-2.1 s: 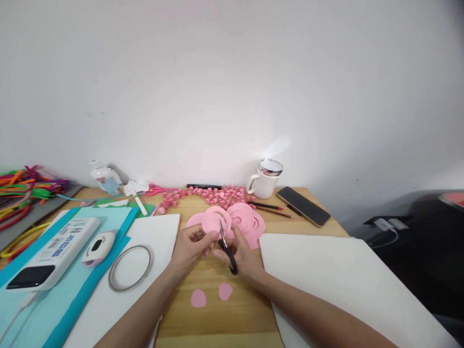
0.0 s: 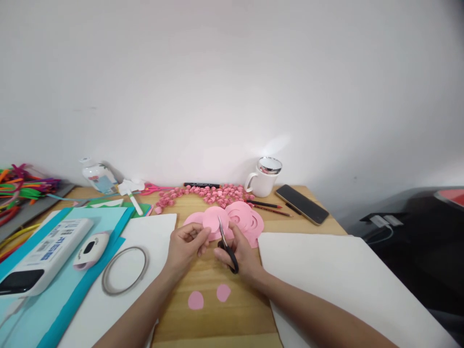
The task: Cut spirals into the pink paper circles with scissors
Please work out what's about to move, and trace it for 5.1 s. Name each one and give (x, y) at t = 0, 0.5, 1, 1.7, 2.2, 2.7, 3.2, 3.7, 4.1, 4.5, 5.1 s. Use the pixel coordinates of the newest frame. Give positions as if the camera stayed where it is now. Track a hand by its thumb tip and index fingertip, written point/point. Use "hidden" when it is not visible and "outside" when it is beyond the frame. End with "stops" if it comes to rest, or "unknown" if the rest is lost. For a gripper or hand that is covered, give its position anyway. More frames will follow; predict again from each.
left hand: (212, 229)/(206, 241) (207, 224)/(206, 234) (215, 233)/(208, 255) (211, 230)/(205, 249) (211, 231)/(207, 250) (213, 234)/(208, 254) (206, 228)/(206, 242) (213, 232)/(205, 255) (213, 233)/(205, 253) (209, 230)/(205, 246) (211, 233)/(208, 251)
right hand: (211, 253)/(220, 228) (210, 253)/(218, 229) (208, 259)/(217, 228) (208, 258)/(218, 233) (206, 262)/(215, 235) (207, 264)/(217, 233) (208, 260)/(216, 230) (206, 265)/(215, 231) (207, 263)/(216, 233) (207, 261)/(215, 232) (207, 260)/(217, 238)

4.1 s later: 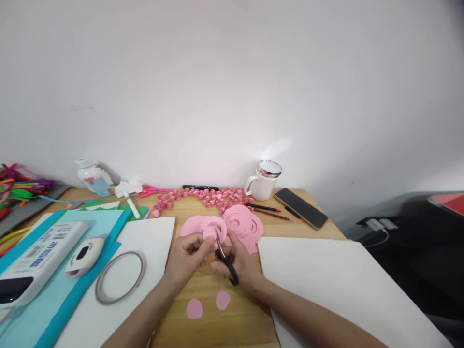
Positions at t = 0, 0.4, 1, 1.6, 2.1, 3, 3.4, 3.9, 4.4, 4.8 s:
black-handled scissors: (224, 259) (223, 256) (224, 257) (226, 249) (255, 234) (258, 230) (240, 237) (229, 245) (226, 253) (226, 254)
pink paper spiral: (214, 230) (213, 230) (214, 232) (218, 230) (233, 219) (234, 221) (237, 220) stops
large pink paper circle: (192, 225) (192, 225) (192, 225) (192, 225) (192, 225) (197, 231) (197, 232) (195, 216) (205, 221) (204, 223)
small pink paper disc: hidden hidden hidden (212, 240) (208, 237) (238, 277) (238, 277) (238, 277) hidden hidden
left hand: (213, 239)/(205, 260) (209, 235)/(205, 252) (212, 239)/(208, 257) (214, 242)/(207, 262) (206, 240)/(207, 252) (204, 244)/(206, 239) (197, 236)/(202, 238) (188, 223)/(185, 223) (205, 228)/(202, 223) (208, 232)/(208, 242)
right hand: (207, 270)/(216, 238) (207, 268)/(215, 236) (207, 266)/(217, 243) (211, 254)/(217, 249) (243, 227)/(244, 234) (251, 220)/(254, 219) (227, 236)/(232, 234) (215, 251)/(220, 241) (212, 263)/(215, 247) (212, 265)/(214, 251)

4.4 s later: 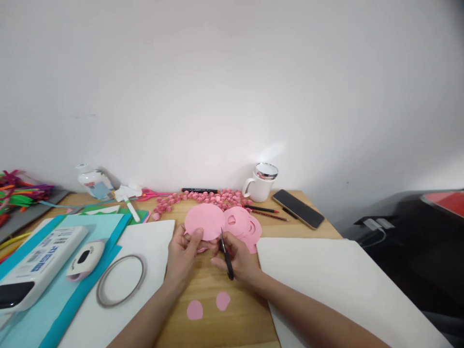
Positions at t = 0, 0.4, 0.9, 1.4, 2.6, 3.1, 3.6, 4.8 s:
left hand: (205, 229)/(201, 226) (208, 234)/(207, 243) (212, 236)/(210, 251) (214, 237)/(212, 255) (211, 234)/(206, 252) (216, 240)/(205, 260) (215, 239)/(205, 256) (218, 241)/(205, 262)

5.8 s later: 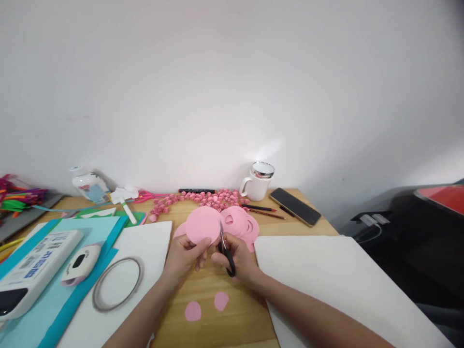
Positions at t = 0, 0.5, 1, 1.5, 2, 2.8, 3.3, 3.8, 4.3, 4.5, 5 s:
left hand: (212, 238)/(205, 259) (212, 240)/(202, 258) (212, 239)/(201, 257) (210, 234)/(205, 251) (212, 238)/(203, 256) (206, 233)/(201, 246) (210, 237)/(201, 253) (209, 236)/(199, 253) (203, 231)/(198, 246) (204, 232)/(202, 243) (212, 238)/(205, 260)
right hand: (211, 258)/(218, 252) (211, 259)/(222, 250) (212, 254)/(219, 249) (210, 256)/(217, 251) (211, 256)/(220, 234) (211, 252)/(218, 236) (211, 258)/(217, 238) (211, 258)/(218, 239) (212, 254)/(217, 240) (212, 255)/(216, 241) (208, 265)/(214, 244)

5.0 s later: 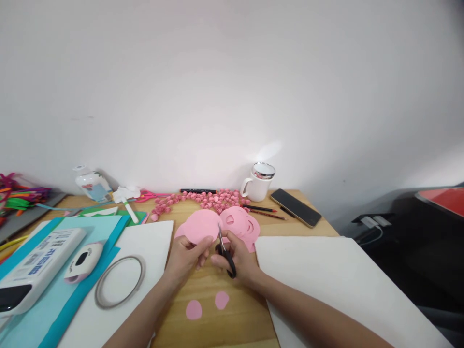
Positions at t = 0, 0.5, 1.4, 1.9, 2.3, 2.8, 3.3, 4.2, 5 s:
left hand: (213, 237)/(207, 259) (215, 239)/(204, 262) (212, 236)/(202, 253) (213, 238)/(204, 253) (212, 236)/(203, 252) (209, 233)/(204, 244) (213, 238)/(204, 253) (209, 232)/(205, 244) (215, 240)/(204, 264)
right hand: (209, 263)/(215, 244) (212, 261)/(219, 245) (210, 261)/(216, 243) (212, 260)/(218, 241) (212, 255)/(218, 243) (212, 256)/(216, 243) (212, 259)/(218, 240) (212, 252)/(217, 241) (212, 263)/(219, 242)

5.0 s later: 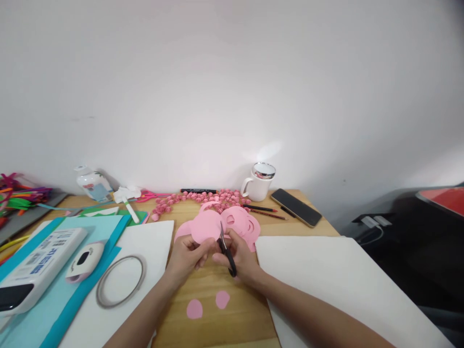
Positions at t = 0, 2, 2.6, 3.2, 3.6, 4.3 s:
black-handled scissors: (225, 250) hidden hidden (215, 252) (217, 249) (224, 245)
large pink paper circle: (206, 226) (190, 217) (187, 217) (191, 217) (197, 219) (207, 224)
left hand: (215, 239)/(204, 263) (191, 224)/(193, 232) (188, 224)/(190, 228) (193, 224)/(196, 222) (199, 229)/(200, 225) (210, 237)/(211, 237)

